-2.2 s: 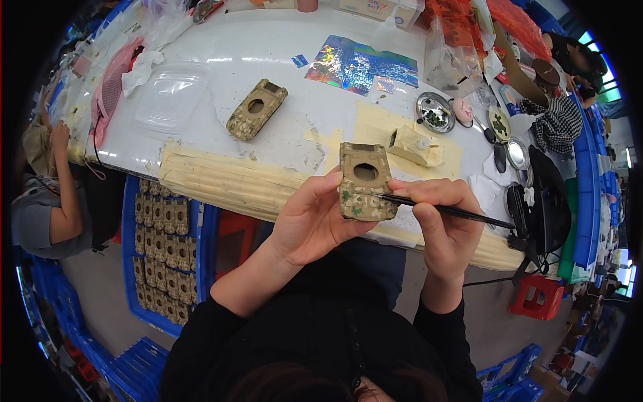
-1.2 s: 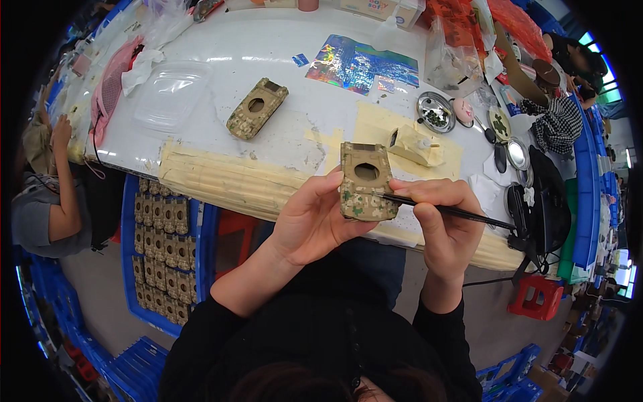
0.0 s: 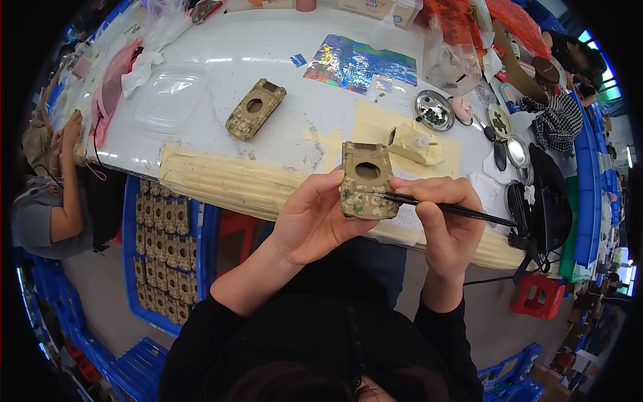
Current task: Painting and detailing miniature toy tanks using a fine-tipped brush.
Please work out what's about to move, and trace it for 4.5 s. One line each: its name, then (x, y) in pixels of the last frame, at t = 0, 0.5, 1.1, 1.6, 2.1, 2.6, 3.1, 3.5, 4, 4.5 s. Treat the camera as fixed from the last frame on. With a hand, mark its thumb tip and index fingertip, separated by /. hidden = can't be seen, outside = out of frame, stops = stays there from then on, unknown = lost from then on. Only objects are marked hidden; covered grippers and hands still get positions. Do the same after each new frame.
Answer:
camouflage toy tank hull: (368, 180) (364, 179) (362, 178) (361, 177) (362, 179) (360, 178) (336, 171) (335, 174) (340, 176) (345, 177)
black fine-tipped tweezers: (448, 208) (475, 200) (450, 169) (449, 200) (441, 200) (460, 194) (445, 161) (464, 220) (458, 227) (455, 227)
small wooden toothpick: (431, 144) (431, 144) (429, 143) (412, 179) (404, 180) (429, 170) (430, 139) (429, 144) stops
right hand: (414, 205)/(418, 196) (455, 193)/(451, 181) (435, 146)/(441, 142) (421, 179)/(422, 175) (419, 178)/(415, 176) (442, 166)/(435, 164) (433, 138)/(441, 133) (456, 203)/(460, 186) (437, 220)/(436, 217) (436, 220)/(432, 220)

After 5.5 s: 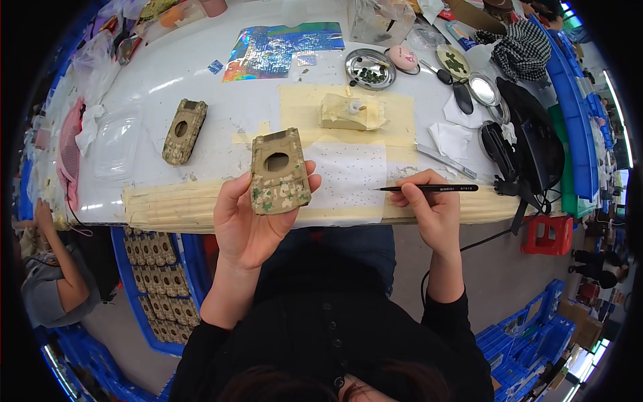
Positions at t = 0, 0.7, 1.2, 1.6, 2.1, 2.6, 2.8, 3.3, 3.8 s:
black fine-tipped tweezers: (427, 188) (422, 180) (403, 180) (400, 180) (399, 176) (388, 151) (389, 147) (382, 149) (382, 152)
right hand: (405, 185)/(401, 187) (386, 182)/(381, 178) (351, 193)/(350, 184) (346, 193)/(345, 182) (350, 188)/(349, 179) (359, 155)/(352, 160) (361, 147)/(351, 161) (344, 160)/(341, 168) (342, 163)/(340, 170)

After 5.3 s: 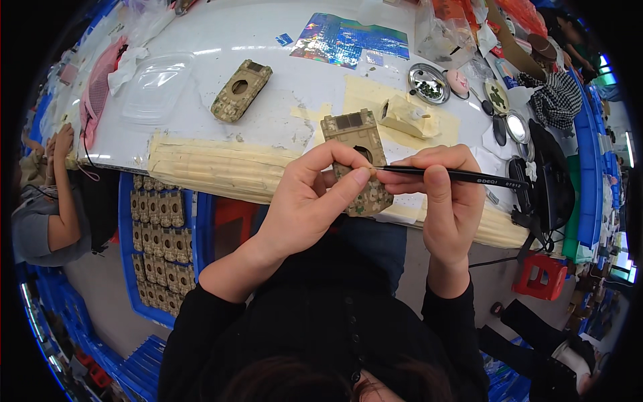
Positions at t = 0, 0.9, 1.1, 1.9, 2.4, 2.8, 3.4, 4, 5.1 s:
black fine-tipped tweezers: (454, 175) (460, 185) (456, 188) (452, 199) stops
right hand: (437, 166)/(417, 163) (448, 180)/(429, 174) (433, 186)/(423, 177) (415, 195)/(410, 183) (411, 198)/(408, 186) (408, 201)/(405, 186) unknown

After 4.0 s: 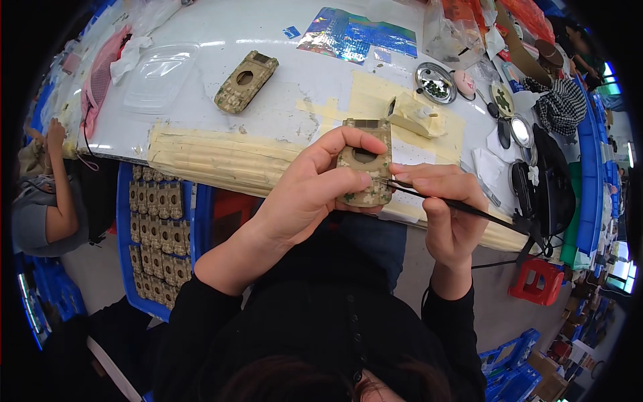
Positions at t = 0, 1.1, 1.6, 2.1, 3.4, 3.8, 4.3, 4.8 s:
black fine-tipped tweezers: (457, 204) (457, 203) (457, 204) (456, 204) (457, 205) (454, 212) (452, 215) (480, 186)
right hand: (418, 199)/(415, 184) (420, 198)/(416, 183) (422, 200)/(418, 185) (419, 201)/(416, 184) (415, 200)/(417, 186) (410, 204)/(414, 189) (406, 211)/(413, 192) (477, 184)/(461, 166)

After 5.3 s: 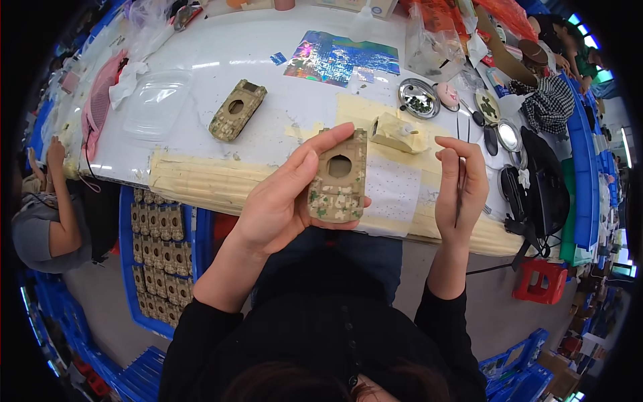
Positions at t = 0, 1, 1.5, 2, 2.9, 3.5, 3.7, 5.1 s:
camouflage toy tank hull: (338, 176) (347, 180) (347, 181) (340, 179) (283, 163) (280, 164) hidden hidden
black fine-tipped tweezers: (461, 171) (437, 190) (429, 191) (466, 175) (422, 194) (399, 168) stops
small wooden toothpick: (413, 132) (393, 180) (383, 182) (435, 156) (416, 128) stops
left hand: (316, 150)/(344, 130) (297, 140)/(353, 141) (296, 140)/(352, 142) (290, 142)/(345, 138) (256, 146)/(275, 120) (253, 147)/(269, 121) unknown
right hand: (445, 151)/(441, 143) (401, 176)/(401, 170) (393, 178)/(394, 173) (447, 152)/(440, 149) (390, 193)/(389, 176) (368, 173)/(370, 170) stops

